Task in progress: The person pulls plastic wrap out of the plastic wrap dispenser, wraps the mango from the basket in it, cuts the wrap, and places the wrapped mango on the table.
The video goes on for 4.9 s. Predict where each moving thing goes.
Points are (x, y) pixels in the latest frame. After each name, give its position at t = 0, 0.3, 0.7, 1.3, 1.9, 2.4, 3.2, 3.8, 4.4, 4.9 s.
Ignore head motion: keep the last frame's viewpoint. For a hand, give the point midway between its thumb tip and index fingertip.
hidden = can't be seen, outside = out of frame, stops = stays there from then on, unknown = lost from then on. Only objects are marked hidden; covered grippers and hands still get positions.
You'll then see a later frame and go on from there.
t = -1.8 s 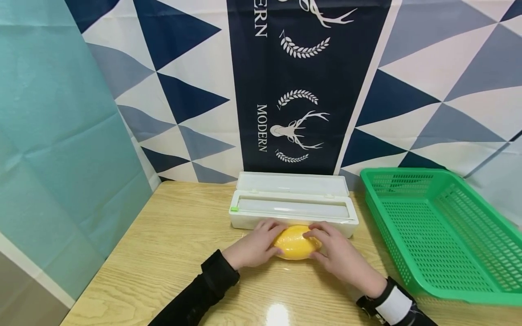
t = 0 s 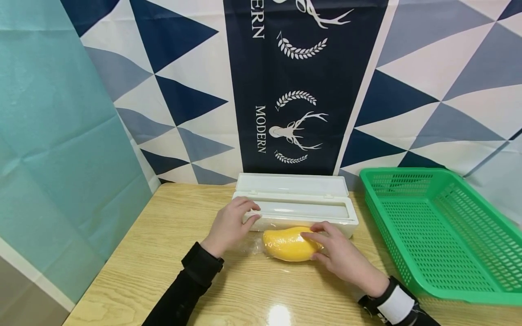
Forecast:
left hand: (268, 214) (262, 205) (258, 205) (252, 207) (252, 208) (251, 208) (248, 207) (249, 211) (250, 206) (250, 206)
right hand: (315, 245) (315, 246) (315, 246) (315, 246) (314, 245) (295, 234) (237, 212) (242, 214) stops

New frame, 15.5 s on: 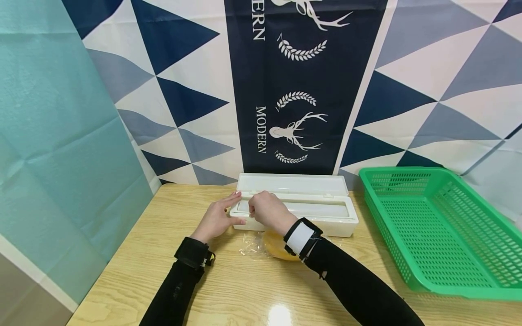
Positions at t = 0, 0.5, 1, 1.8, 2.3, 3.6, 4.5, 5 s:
right hand: (262, 215) (264, 214) (264, 214) (266, 214) (266, 215) (274, 216) (277, 217) (280, 216)

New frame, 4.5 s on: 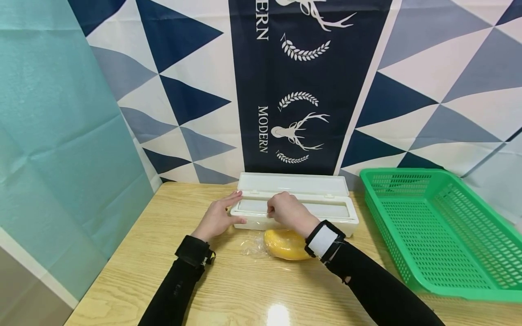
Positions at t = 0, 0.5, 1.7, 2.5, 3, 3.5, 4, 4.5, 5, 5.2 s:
right hand: (278, 216) (281, 215) (286, 216) (288, 216) (289, 217) (291, 218) (293, 218) stops

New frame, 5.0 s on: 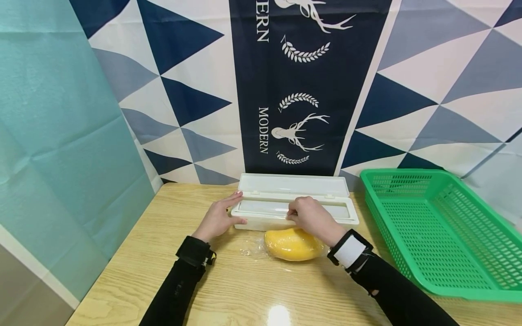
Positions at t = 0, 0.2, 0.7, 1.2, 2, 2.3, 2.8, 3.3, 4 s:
right hand: (296, 219) (297, 219) (300, 219) (301, 220) (306, 219) (308, 219) (310, 219) (313, 219) (317, 220)

